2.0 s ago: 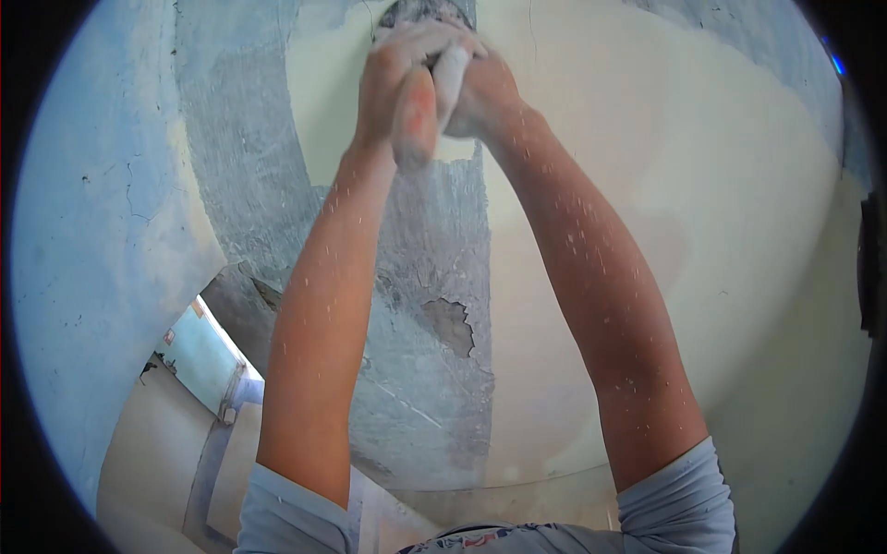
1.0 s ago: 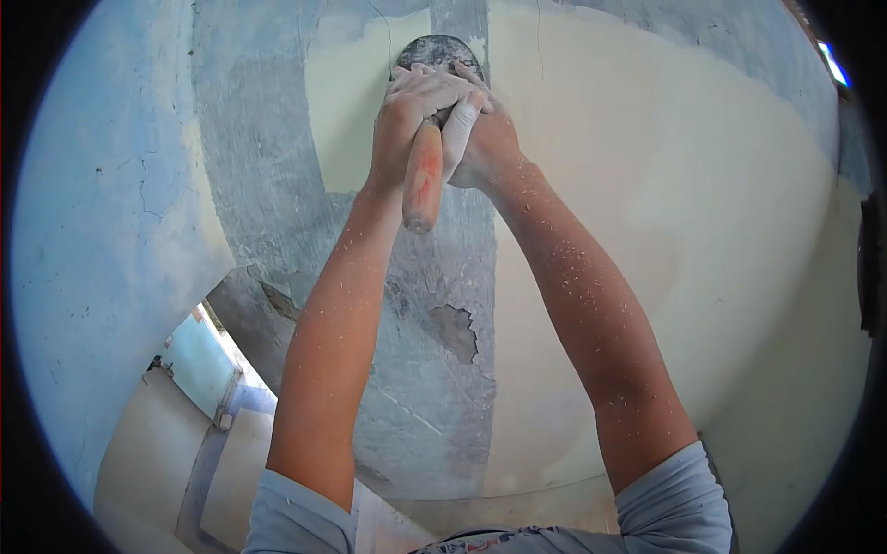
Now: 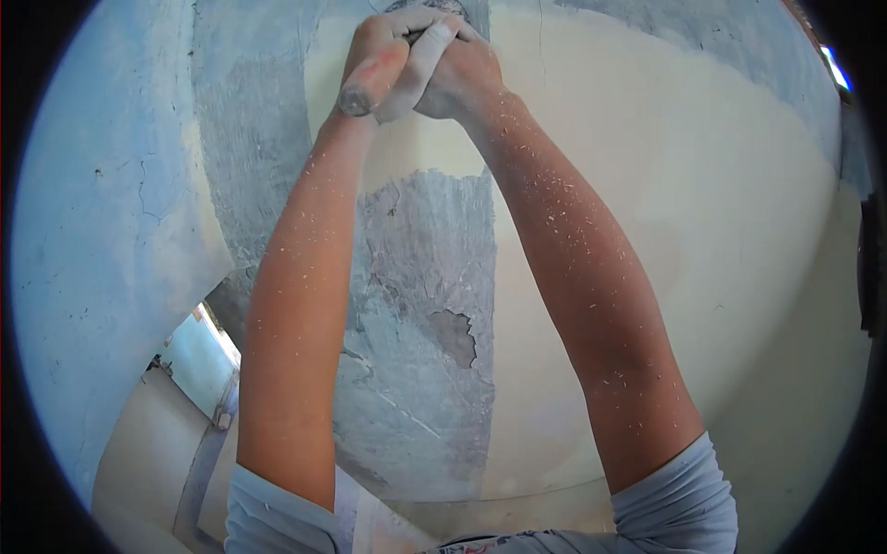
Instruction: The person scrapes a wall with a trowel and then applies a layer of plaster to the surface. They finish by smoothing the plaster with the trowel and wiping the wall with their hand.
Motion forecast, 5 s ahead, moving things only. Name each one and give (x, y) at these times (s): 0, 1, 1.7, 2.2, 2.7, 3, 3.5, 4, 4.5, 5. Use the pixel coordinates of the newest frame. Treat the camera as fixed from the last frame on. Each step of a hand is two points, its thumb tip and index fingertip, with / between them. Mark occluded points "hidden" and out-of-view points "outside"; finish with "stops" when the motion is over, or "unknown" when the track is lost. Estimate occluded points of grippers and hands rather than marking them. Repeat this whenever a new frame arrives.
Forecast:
metal trowel with wooden handle: (401, 46) (409, 98) (419, 75) (430, 126) (440, 124) (443, 118) (449, 117) (446, 112) (445, 125) (407, 121)
left hand: (444, 32)/(460, 37) (450, 82)/(455, 83) (455, 61)/(462, 63) (469, 107)/(473, 109) (478, 107)/(483, 107) (485, 104)/(488, 105) (489, 104)/(494, 103) (497, 94)/(499, 93) (501, 101)/(503, 100) (451, 96)/(463, 99)
right hand: (392, 80)/(390, 54) (390, 117)/(383, 65) (402, 109)/(401, 60) (409, 140)/(395, 87) (415, 132)/(406, 73) (417, 136)/(405, 73) (419, 135)/(416, 71) (426, 142)/(424, 75) (421, 140)/(415, 88) (396, 144)/(391, 85)

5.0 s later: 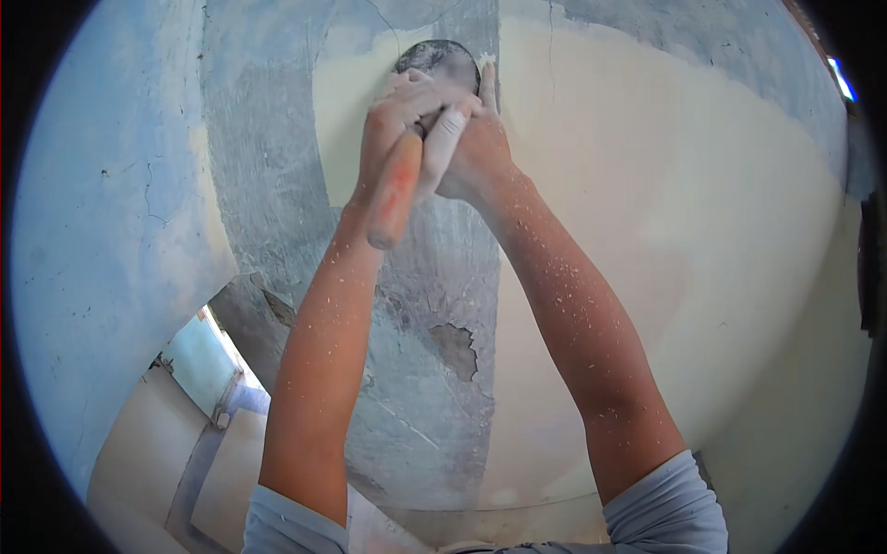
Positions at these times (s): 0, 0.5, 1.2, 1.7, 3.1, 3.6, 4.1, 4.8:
metal trowel with wooden handle: (413, 134) (413, 158) (415, 87) (414, 128) (400, 78) (398, 82) (395, 94) (395, 147)
left hand: (458, 111)/(470, 114) (453, 134)/(460, 131) (448, 76)/(460, 79) (446, 113)/(458, 111) (436, 71)/(450, 72) (433, 71)/(447, 71) (423, 83)/(438, 80) (427, 131)/(439, 125)
right hand: (402, 157)/(398, 96) (393, 169)/(390, 112) (394, 121)/(392, 64) (398, 143)/(394, 87) (384, 113)/(384, 58) (381, 112)/(377, 68) (376, 120)/(373, 70) (381, 158)/(372, 101)

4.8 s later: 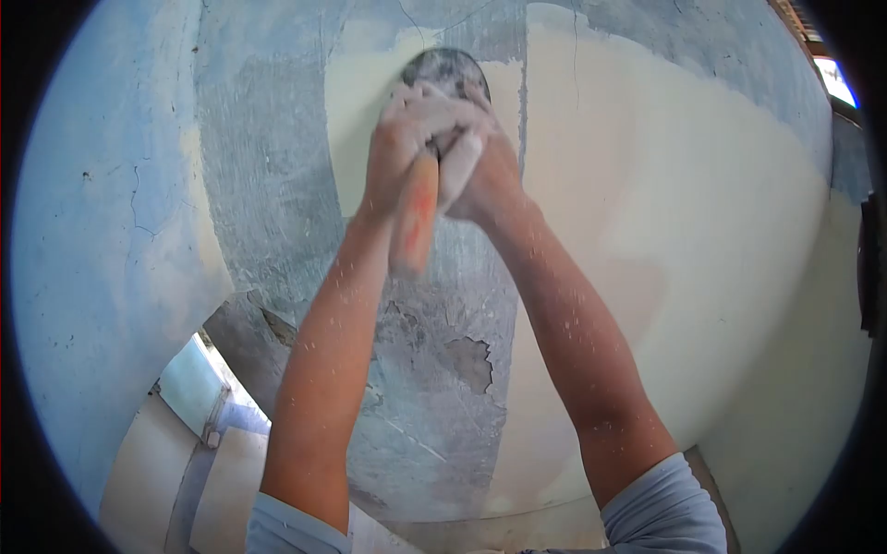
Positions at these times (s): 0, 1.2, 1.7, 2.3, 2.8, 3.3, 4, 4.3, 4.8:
metal trowel with wooden handle: (428, 152) (422, 170) (420, 141) (415, 118) (422, 156) (423, 137) (420, 148) (416, 94) (420, 164)
left hand: (471, 137)/(481, 130) (469, 152)/(475, 145) (467, 133)/(475, 126) (465, 105)/(468, 100) (465, 140)/(466, 133) (463, 120)/(461, 116) (462, 126)/(468, 120) (462, 82)/(469, 79) (466, 149)/(471, 140)
right hand: (408, 164)/(399, 101) (393, 182)/(388, 122) (403, 160)/(395, 109) (397, 146)/(389, 108) (391, 173)/(390, 139) (395, 154)/(392, 112) (389, 162)/(384, 119) (393, 130)/(398, 101) (396, 167)/(388, 115)

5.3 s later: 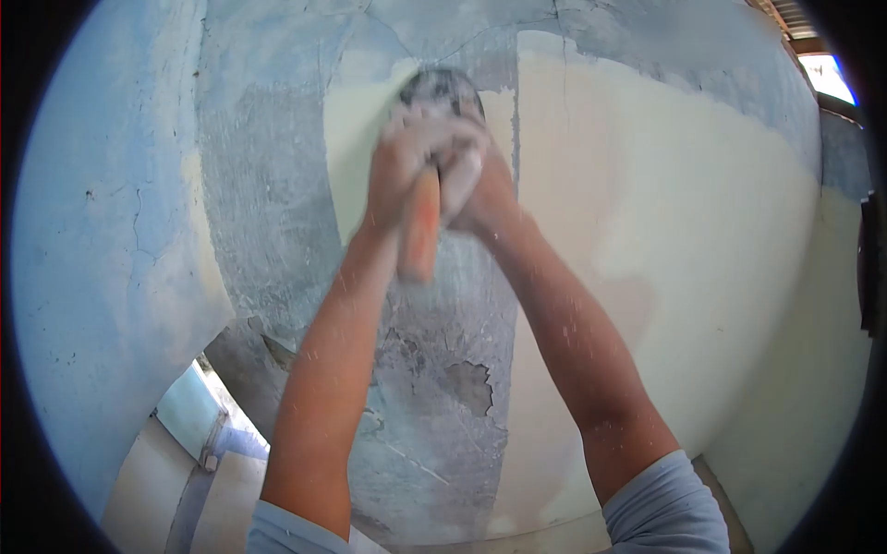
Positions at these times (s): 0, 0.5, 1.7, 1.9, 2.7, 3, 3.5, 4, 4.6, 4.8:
metal trowel with wooden handle: (430, 169) (449, 97) (520, 150) (514, 70) (691, 384) (666, 454) (647, 488) (616, 496) (606, 480) (572, 499)
left hand: (472, 157)/(474, 145) (498, 94)/(496, 89) (567, 150)/(563, 135) (566, 84)/(560, 78) (545, 122)/(540, 67) (544, 77)/(524, 32) (522, 139)/(520, 90) (447, 438)/(450, 410) (429, 550)/(420, 549) (480, 538)/(477, 533)
right hand: (406, 179)/(399, 129) (430, 129)/(430, 100) (491, 168)/(487, 113) (492, 118)/(495, 87) (682, 395)/(682, 366) (658, 449)/(654, 433) (646, 470)/(640, 459) (609, 490)/(598, 487) (594, 485)/(577, 476) (569, 503)/(550, 499)

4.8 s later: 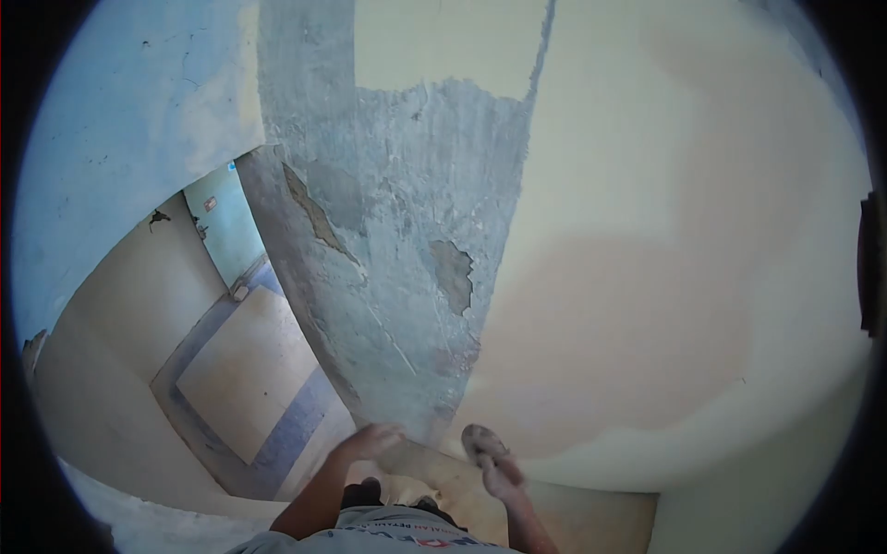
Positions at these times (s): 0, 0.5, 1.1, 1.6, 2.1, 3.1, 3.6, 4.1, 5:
metal trowel with wooden handle: (492, 453) (459, 471) (372, 345) (331, 36) (398, 32) (391, 37) outside outside (388, 38)
left hand: (399, 438)/(403, 432) (434, 499)/(446, 449) (398, 381)/(389, 308) (356, 23)/outside (423, 14)/(435, 6) (412, 11)/(419, 5) outside outside (407, 7)/(412, 1)
right hand: (487, 455)/(472, 438) (433, 475)/(435, 467) (367, 358)/(381, 321) (316, 35)/outside (387, 34)/outside (375, 38)/outside (383, 18)/outside outside (379, 40)/outside

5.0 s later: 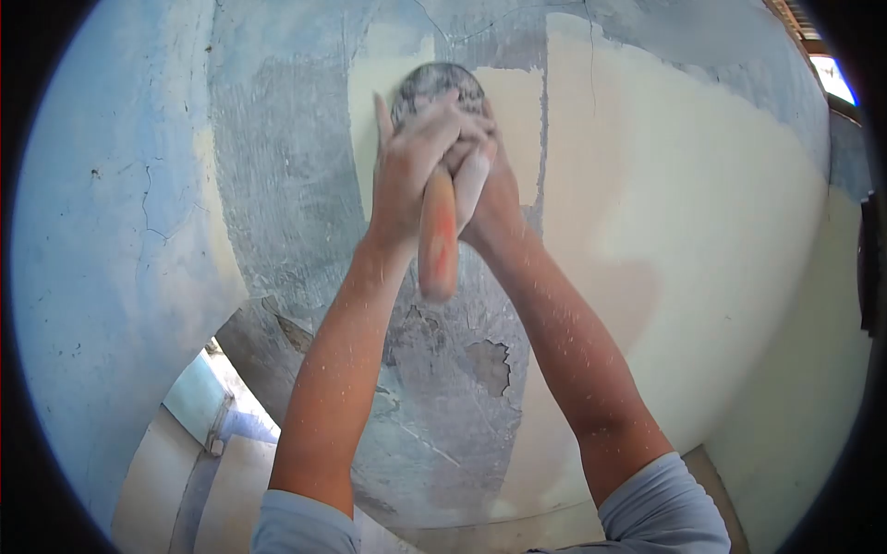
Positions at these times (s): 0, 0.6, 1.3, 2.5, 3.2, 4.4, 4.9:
metal trowel with wooden handle: (439, 173) (426, 122) (416, 185) (415, 189) (388, 140) (382, 150) (390, 189)
left hand: (484, 148)/(479, 139) (468, 101)/(467, 99) (448, 152)/(456, 145) (452, 154)/(448, 152) (429, 118)/(432, 115) (417, 129)/(418, 121) (426, 150)/(426, 141)
right hand: (408, 172)/(403, 118) (401, 136)/(395, 84) (397, 187)/(394, 121) (390, 191)/(385, 131) (371, 147)/(368, 104) (363, 157)/(358, 101) (365, 179)/(358, 123)

